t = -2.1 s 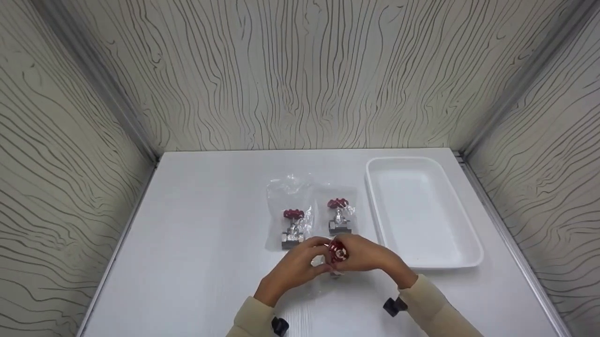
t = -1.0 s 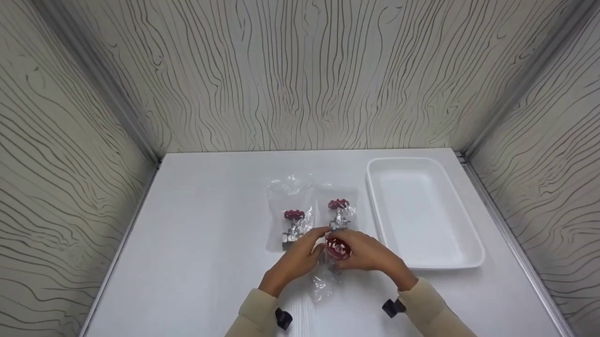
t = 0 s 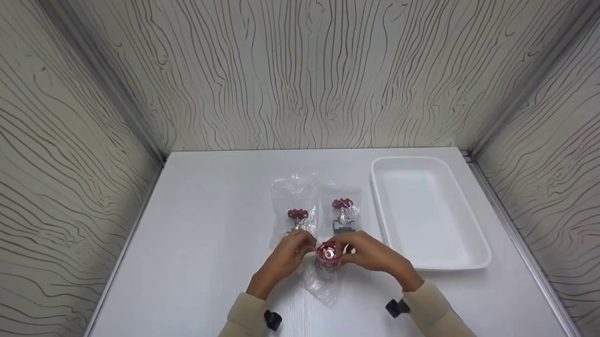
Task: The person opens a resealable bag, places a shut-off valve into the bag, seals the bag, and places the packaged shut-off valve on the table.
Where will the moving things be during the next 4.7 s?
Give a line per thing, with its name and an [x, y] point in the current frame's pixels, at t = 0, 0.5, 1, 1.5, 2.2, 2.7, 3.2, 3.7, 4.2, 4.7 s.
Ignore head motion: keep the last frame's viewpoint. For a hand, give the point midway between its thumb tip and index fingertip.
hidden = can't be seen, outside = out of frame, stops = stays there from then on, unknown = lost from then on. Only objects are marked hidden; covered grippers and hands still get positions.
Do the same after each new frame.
clear resealable bag with red zip line: [322, 275] [322, 273] [324, 269] [327, 274] [325, 270] [325, 270] [323, 264] [323, 257] [323, 256] [323, 252]
left hand: [322, 254] [318, 252] [318, 255] [322, 258] [323, 261] [320, 269] [316, 259] [314, 251] stops
right hand: [341, 267] [349, 258] [348, 256] [350, 258] [350, 257] [349, 259] [349, 252] [350, 249] [350, 249] [351, 243]

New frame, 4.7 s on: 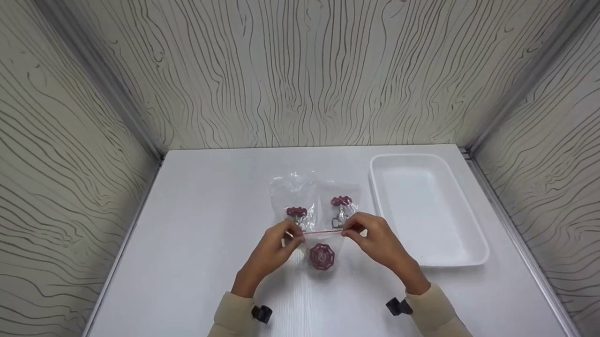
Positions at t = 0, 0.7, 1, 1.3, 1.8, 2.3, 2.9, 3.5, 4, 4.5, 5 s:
right hand: [350, 241] [351, 243] [352, 243] [351, 242] [349, 238] [336, 242] [318, 241] [314, 242] [315, 243] [315, 243] [321, 243]

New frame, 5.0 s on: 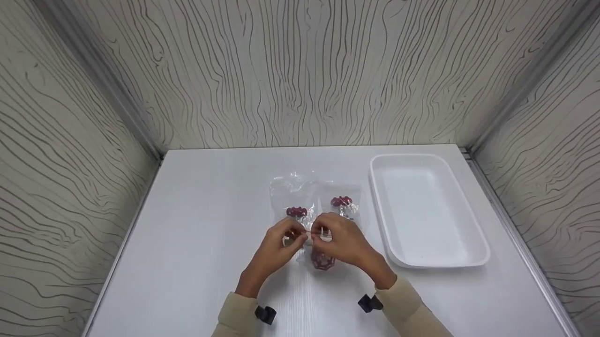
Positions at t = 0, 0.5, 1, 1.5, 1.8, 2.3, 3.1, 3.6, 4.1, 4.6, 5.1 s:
metal shut-off valve with red handwheel: [323, 257] [323, 259] [322, 258] [322, 259] [322, 259] [316, 259] [314, 259] stops

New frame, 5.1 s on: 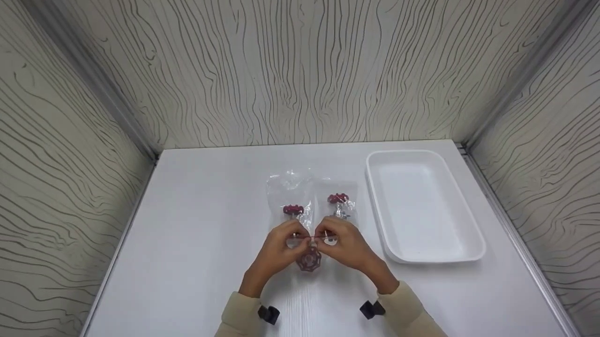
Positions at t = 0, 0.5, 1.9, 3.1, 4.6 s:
right hand: [323, 248] [327, 246] [336, 243] [343, 243] [320, 258]

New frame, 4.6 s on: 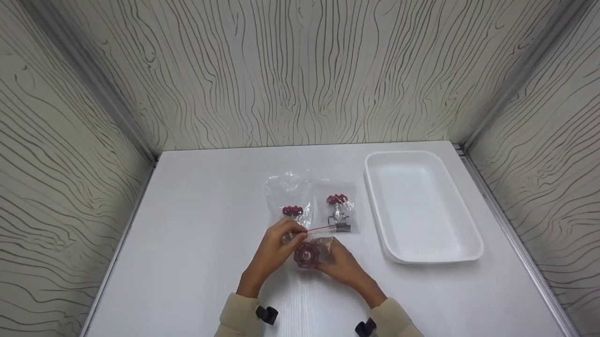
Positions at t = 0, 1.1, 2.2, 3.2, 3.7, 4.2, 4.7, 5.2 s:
metal shut-off valve with red handwheel: [308, 255] [305, 245] [294, 246] [276, 230] [265, 225] [256, 221] [252, 219] [251, 220]
clear resealable bag with red zip line: [312, 247] [306, 237] [292, 238] [275, 222] [263, 217] [255, 215] [251, 214] [249, 215]
left hand: [315, 242] [309, 246] [295, 240] [277, 232] [266, 229] [256, 225] [252, 224] [251, 223]
right hand: [319, 259] [320, 257] [304, 259] [290, 244] [281, 238] [270, 236] stops

